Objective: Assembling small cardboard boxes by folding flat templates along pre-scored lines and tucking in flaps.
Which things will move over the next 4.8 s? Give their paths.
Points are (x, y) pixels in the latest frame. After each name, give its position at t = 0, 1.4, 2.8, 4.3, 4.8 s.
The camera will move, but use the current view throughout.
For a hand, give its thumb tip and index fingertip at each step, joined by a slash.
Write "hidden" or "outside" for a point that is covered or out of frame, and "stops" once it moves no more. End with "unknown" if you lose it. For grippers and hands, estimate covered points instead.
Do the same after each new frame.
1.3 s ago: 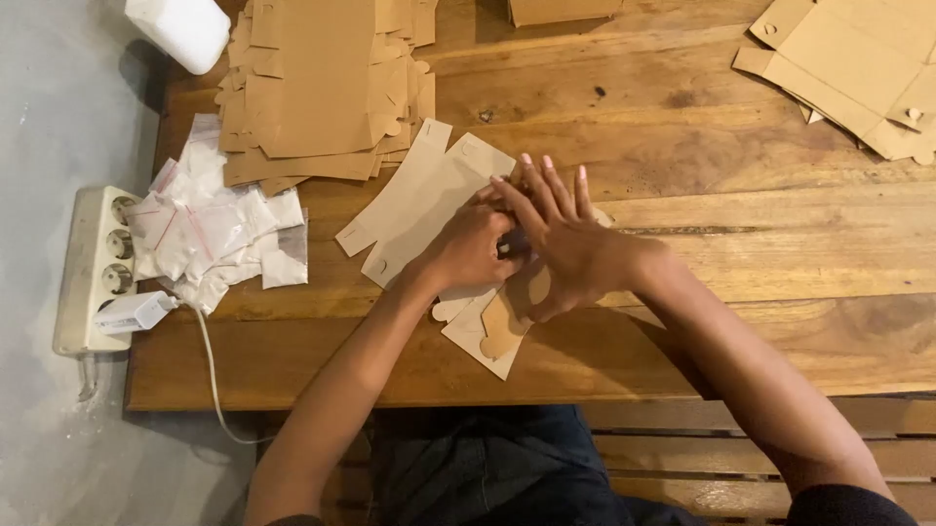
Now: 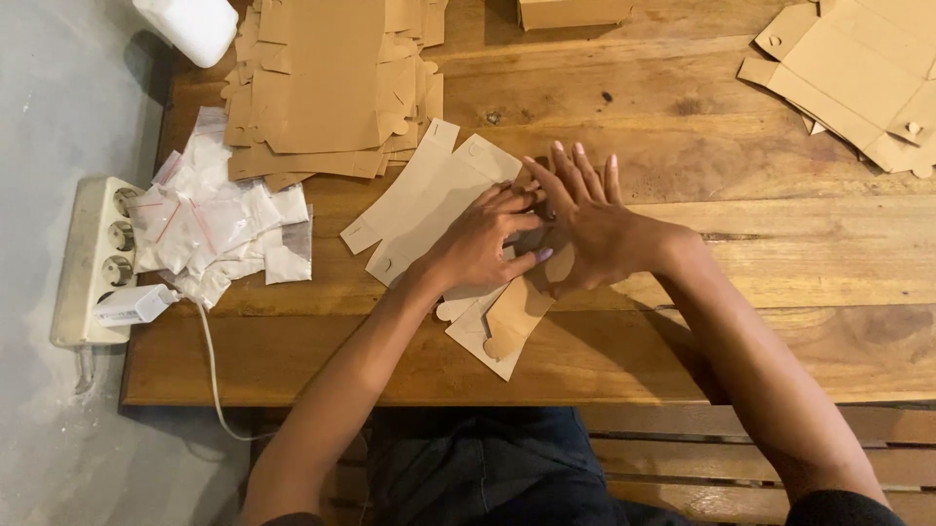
flat brown cardboard box template: (468, 245) (476, 242) (466, 224) (470, 233) (466, 233)
left hand: (544, 260)/(547, 234) (421, 162)/(421, 140) (365, 159)/(335, 97) (538, 271)/(555, 237) (535, 260)/(544, 238)
right hand: (548, 308)/(529, 160) (562, 264)/(518, 212) (590, 221)/(604, 227) (574, 273)/(576, 131) (548, 301)/(538, 135)

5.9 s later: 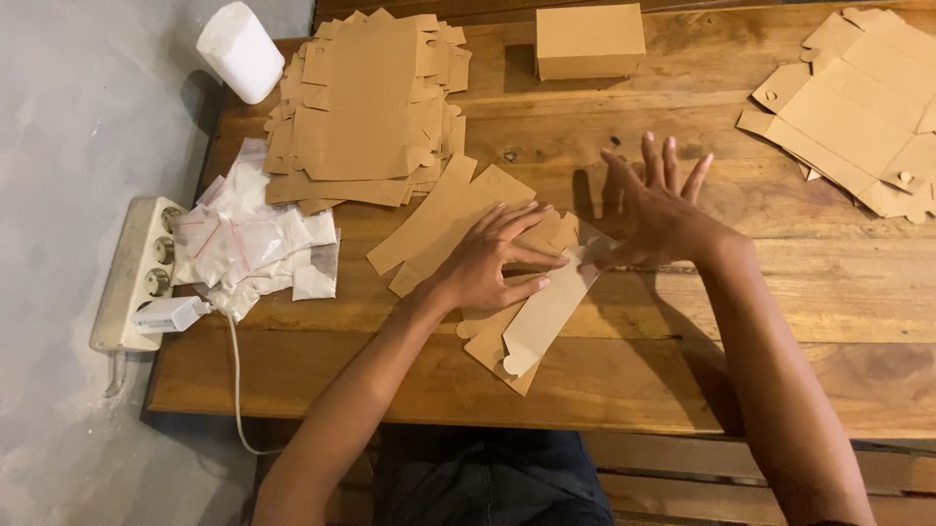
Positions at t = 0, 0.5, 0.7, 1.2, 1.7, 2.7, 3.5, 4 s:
left hand: (544, 285)/(562, 266) (545, 286)/(562, 266) (544, 287)/(557, 268) (542, 291)/(542, 269) (544, 285)/(561, 265) (539, 288)/(551, 267) (546, 286)/(559, 266) (545, 285)/(562, 266)
right hand: (589, 276)/(604, 154) (573, 308)/(570, 178) (556, 324)/(548, 190) (527, 362)/(517, 209) (575, 303)/(579, 171) (551, 331)/(540, 197) (572, 315)/(564, 180) (597, 282)/(603, 158)

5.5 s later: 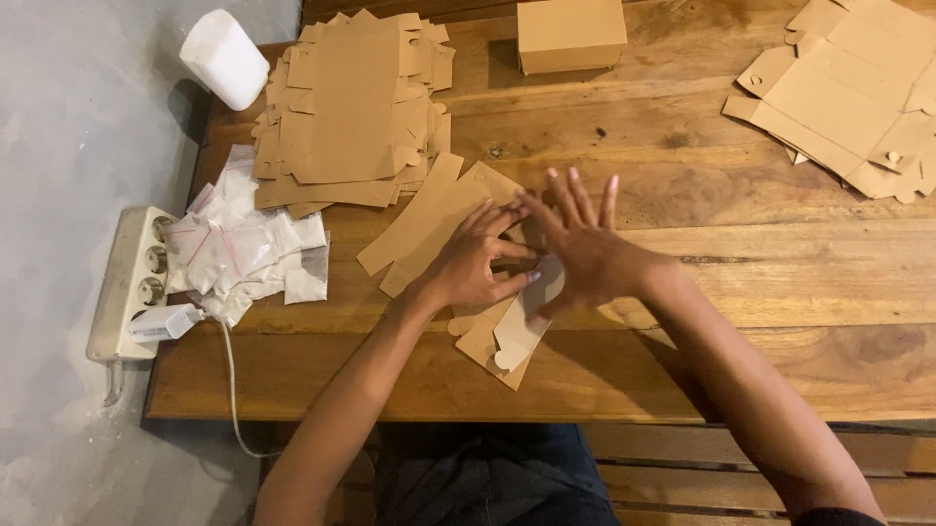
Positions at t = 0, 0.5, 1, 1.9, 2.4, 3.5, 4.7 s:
right hand: (531, 337)/(518, 193) (578, 273)/(595, 148) (536, 332)/(536, 176) (553, 312)/(555, 163) (587, 271)/(609, 136) (537, 324)/(529, 182) (517, 352)/(505, 204)

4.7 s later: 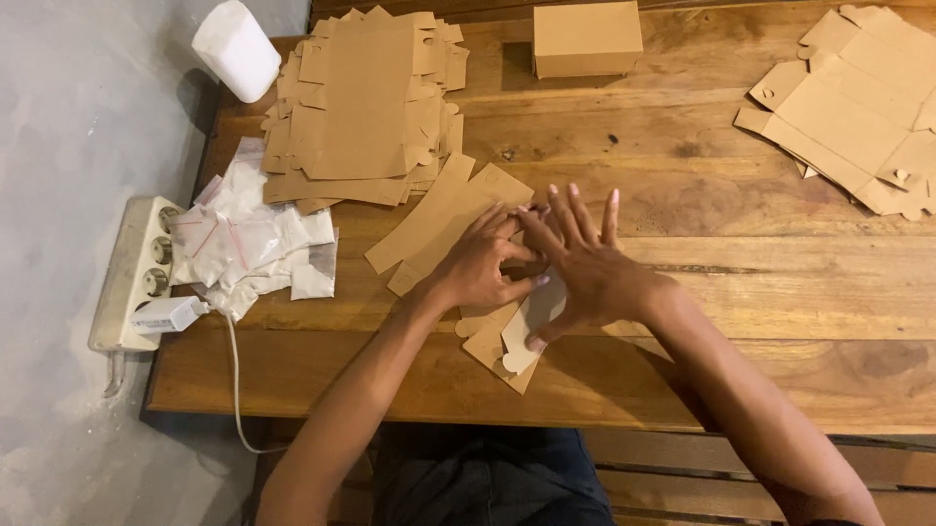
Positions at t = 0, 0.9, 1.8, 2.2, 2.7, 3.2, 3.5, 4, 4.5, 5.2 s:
flat brown cardboard box template: (484, 262) (484, 265) (560, 127) (580, 175) (597, 253) (557, 289) (540, 290) stops
left hand: (542, 287)/(542, 267) (521, 225)/(530, 193) (426, 191)/(395, 131) (519, 250)/(524, 211) (559, 297)/(552, 269) (594, 441)/(604, 370) (586, 442)/(586, 377) (587, 435)/(592, 383) stops
right hand: (526, 355)/(518, 207) (560, 313)/(534, 277) (664, 117)/(678, 115) (647, 164)/(668, 129) (638, 354)/(711, 304) (604, 409)/(599, 384) (600, 393)/(609, 357) (591, 371)/(631, 313) (599, 378)/(631, 323) (592, 370)/(642, 311)

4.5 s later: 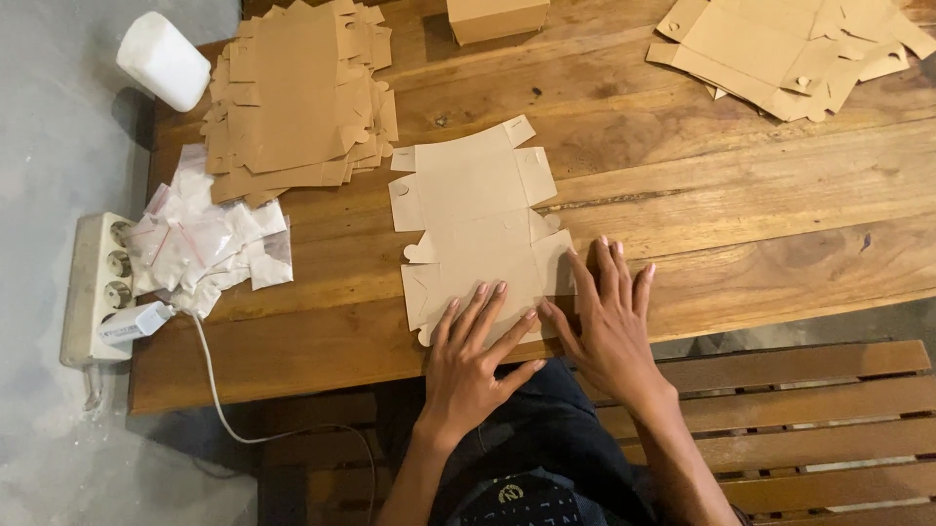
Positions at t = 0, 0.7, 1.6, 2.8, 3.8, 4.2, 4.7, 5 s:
left hand: (543, 360)/(537, 310) (544, 361)/(537, 310) (541, 357)/(535, 312) (542, 361)/(532, 309) (538, 362)/(526, 315) (439, 344)/(405, 318) (436, 345)/(409, 324) (447, 352)/(435, 321)
right hand: (546, 307)/(568, 252) (539, 302)/(577, 240) (551, 329)/(574, 266) (550, 322)/(575, 261) (550, 313)/(518, 270) (557, 326)/(526, 288) (474, 323)/(472, 270) (473, 324)/(471, 299)

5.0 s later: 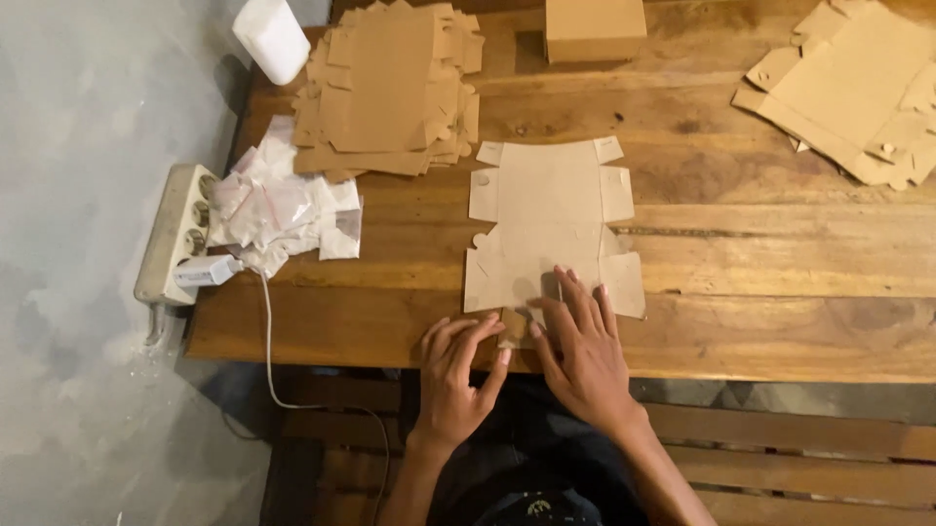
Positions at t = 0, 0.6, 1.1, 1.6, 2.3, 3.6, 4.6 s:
left hand: (506, 351)/(499, 319) (501, 330)/(506, 291) (500, 328)/(505, 288) (500, 330)/(501, 285) (500, 335)/(505, 282) (506, 330)/(506, 262) (502, 336)/(505, 252)
right hand: (534, 328)/(533, 304) (519, 339)/(512, 323) (524, 337)/(518, 323) (522, 337)/(518, 322) (521, 337)/(517, 323) (520, 333)/(518, 283) (516, 329)/(519, 274)

